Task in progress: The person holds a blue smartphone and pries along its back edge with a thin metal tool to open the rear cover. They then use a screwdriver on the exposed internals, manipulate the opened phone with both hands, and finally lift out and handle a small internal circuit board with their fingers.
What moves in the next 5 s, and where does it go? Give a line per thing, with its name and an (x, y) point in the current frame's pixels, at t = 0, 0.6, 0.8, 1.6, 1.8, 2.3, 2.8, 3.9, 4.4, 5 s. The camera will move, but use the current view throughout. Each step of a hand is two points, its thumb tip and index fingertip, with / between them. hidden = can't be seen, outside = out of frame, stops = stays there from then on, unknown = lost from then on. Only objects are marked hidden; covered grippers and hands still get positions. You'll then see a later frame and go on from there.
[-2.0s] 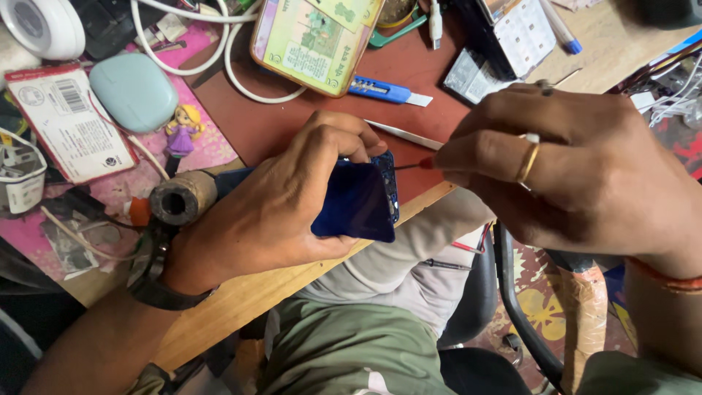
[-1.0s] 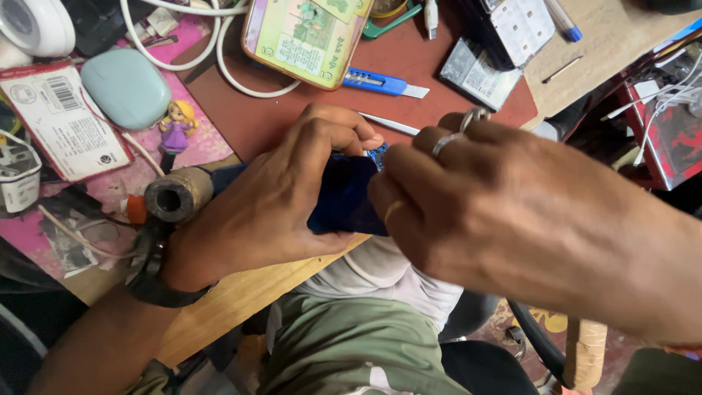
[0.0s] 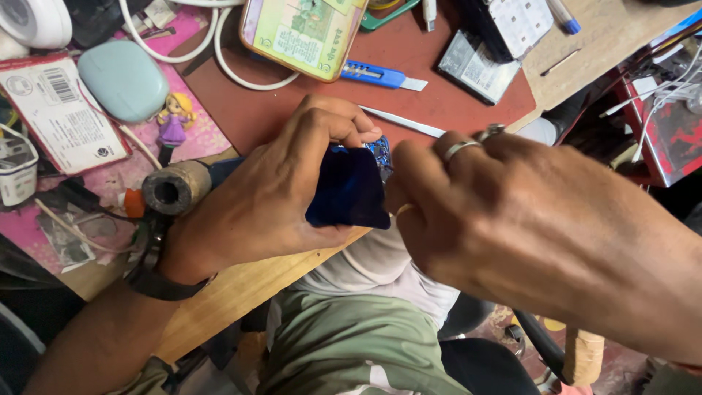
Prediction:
small red-handled screwdriver: hidden hidden (398, 171) (400, 168) (431, 160) (403, 182) (400, 178) outside (524, 46) (533, 185)
left hand: (365, 232)/(360, 137) (359, 229)/(357, 136) (366, 230)/(359, 136) (368, 227)/(359, 136) (369, 229)/(357, 136) (360, 227)/(359, 137) (360, 225)/(355, 136) (355, 221)/(355, 130) (361, 226)/(359, 134) (362, 230)/(358, 138)
right hand: (445, 217)/(447, 189) (458, 212)/(433, 171) (442, 210)/(441, 181) (476, 199)/(437, 166) (512, 209)/(461, 156) (409, 195)/(398, 155) (412, 169)/(413, 144) (367, 11)/outside (485, 84)/(495, 48) (503, 181)/(499, 161)

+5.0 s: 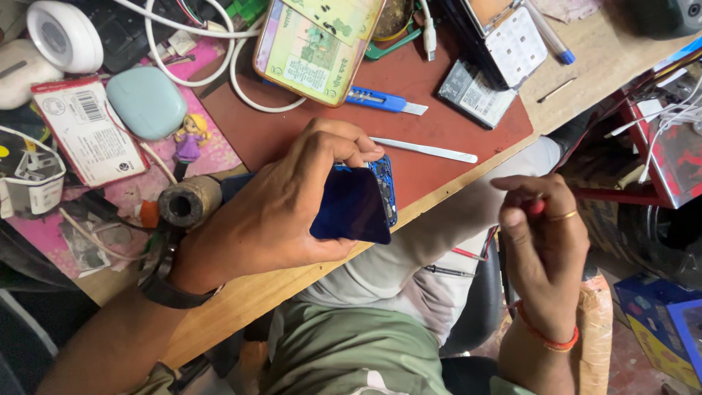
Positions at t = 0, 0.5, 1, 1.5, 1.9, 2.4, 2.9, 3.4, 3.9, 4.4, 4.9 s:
small red-handled screwdriver: (533, 205) (494, 219) (462, 210) (438, 192) (432, 185) (432, 183) (427, 185) (440, 189) (423, 194) (419, 193) (453, 179)
right hand: (504, 201)/(500, 181) (490, 222)/(499, 211) (469, 222)/(483, 207) (448, 210)/(456, 191) (449, 198)/(445, 180) (456, 208)/(450, 174) (448, 204)/(443, 177) (466, 215)/(456, 181) (447, 208)/(433, 190) (437, 216)/(428, 189) (461, 189)/(464, 163)

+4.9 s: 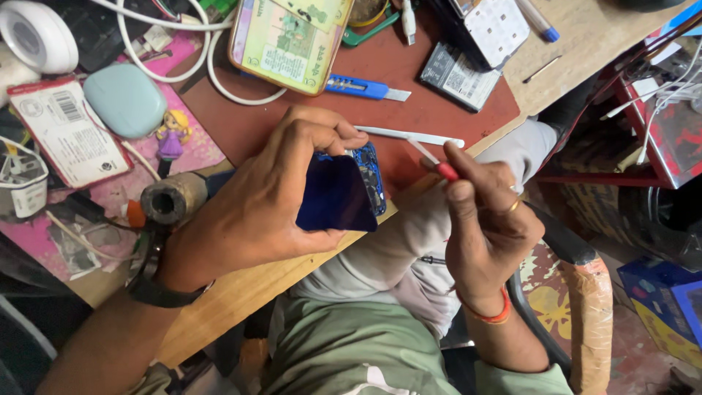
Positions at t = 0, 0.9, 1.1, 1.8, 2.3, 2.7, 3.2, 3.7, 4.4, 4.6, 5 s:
small red-handled screwdriver: (442, 167) (367, 156) (388, 148) (413, 150) hidden hidden hidden hidden hidden hidden hidden
left hand: (349, 234)/(341, 149) (345, 224)/(339, 139) (344, 224)/(338, 138) (347, 227)/(339, 144) (345, 228)/(345, 131) (342, 230)/(340, 126) (344, 232)/(342, 137) (340, 229)/(341, 131) (337, 229)/(342, 139) (339, 231)/(340, 133) (346, 228)/(345, 139)
right hand: (450, 176)/(452, 149) (385, 147)/(383, 122) (401, 155)/(393, 128) (432, 171)/(420, 138) (420, 187)/(355, 128) (398, 177)/(335, 123) (412, 180)/(414, 153) (409, 187)/(365, 133) (433, 192)/(424, 149) (412, 185)/(396, 138) (417, 182)/(409, 141)

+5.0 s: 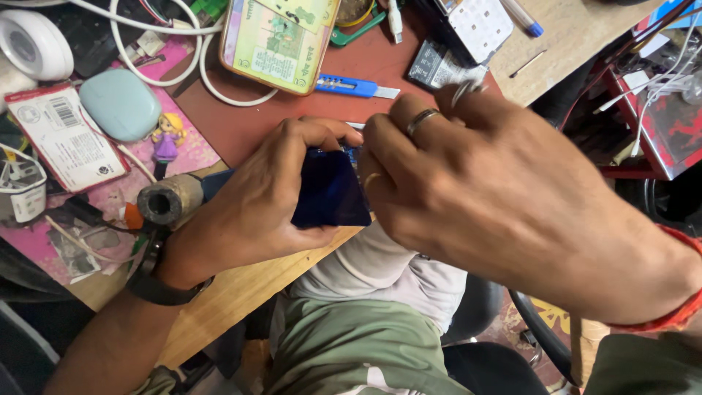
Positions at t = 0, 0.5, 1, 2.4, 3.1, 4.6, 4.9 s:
blue smartphone: (318, 190) (321, 187) (320, 183) (329, 183) (405, 277) (419, 289) (416, 290)
small red-handled screwdriver: hidden (403, 204) (374, 206) outside outside stops
opened keypad phone: (468, 19) (468, 19) (468, 19) (468, 19) (468, 19) outside outside
left hand: (341, 227)/(337, 140) (340, 226)/(334, 142) (340, 223)/(333, 136) (346, 221)/(327, 130) (412, 325)/(422, 227) (402, 334)/(443, 255) (403, 333)/(446, 254)
right hand: (408, 179)/(400, 139) (396, 166)/(361, 136) (383, 180)/(352, 116) outside (350, 48)/(371, 19) (444, 32)/outside (479, 55)/outside

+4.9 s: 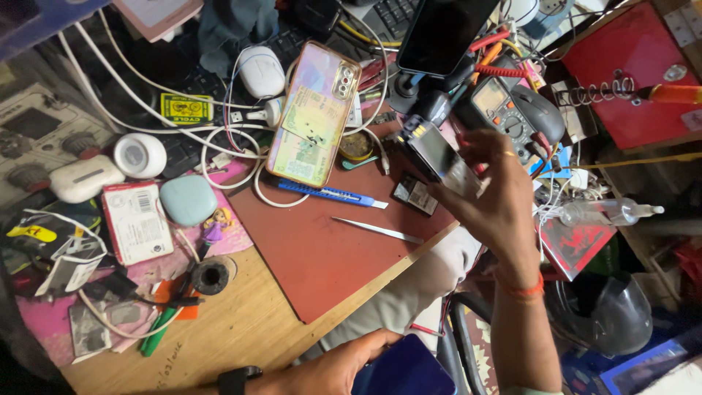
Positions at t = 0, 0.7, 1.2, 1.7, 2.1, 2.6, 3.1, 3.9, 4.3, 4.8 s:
phone in clear case with banknotes: (314, 115) (314, 115) (314, 115) (315, 106) (345, 78) (375, 102) (379, 113) (387, 119) stops
white glue tube: (271, 112) (271, 112) (271, 112) (271, 112) (271, 112) (271, 112) (271, 112) (281, 86) (301, 76) (301, 76)
left hand: outside/(417, 339) outside/(415, 341) outside/(433, 350) outside/(433, 343) outside/(426, 352) outside/(422, 349) outside/(419, 340) outside/(425, 341) outside/(426, 343) outside/(419, 326)
right hand: (432, 188)/(470, 137) (438, 194)/(460, 160) (340, 204)/(358, 156) (342, 146)/(365, 109) (383, 117)/(405, 74) (421, 130)/(440, 95) (370, 136)/(372, 107) (286, 87)/(271, 66) (318, 125)/(314, 119) (298, 114)/(313, 109)

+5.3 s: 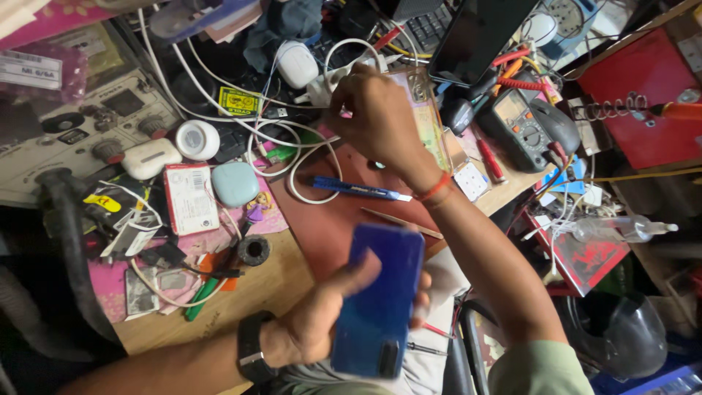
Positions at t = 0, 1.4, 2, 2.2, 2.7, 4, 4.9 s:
blue smartphone: (377, 302) (347, 234) (356, 248) (362, 252) (354, 262) (344, 264) (353, 264)
blue plastic pry pick: hidden (396, 246) (397, 250) (399, 256) (417, 262) (409, 257) hidden
left hand: (368, 250)/(423, 278) (374, 259)/(330, 201) (380, 256)/(344, 216) (380, 267)/(354, 231) (395, 270)/(409, 235) (375, 278)/(397, 225) (385, 257)/(409, 217)
right hand: (323, 114)/(334, 105) (396, 249)/(411, 236) (406, 250)/(426, 241) (423, 256)/(425, 245) (421, 264)/(439, 255) (410, 253)/(419, 248) (418, 269)/(414, 251)

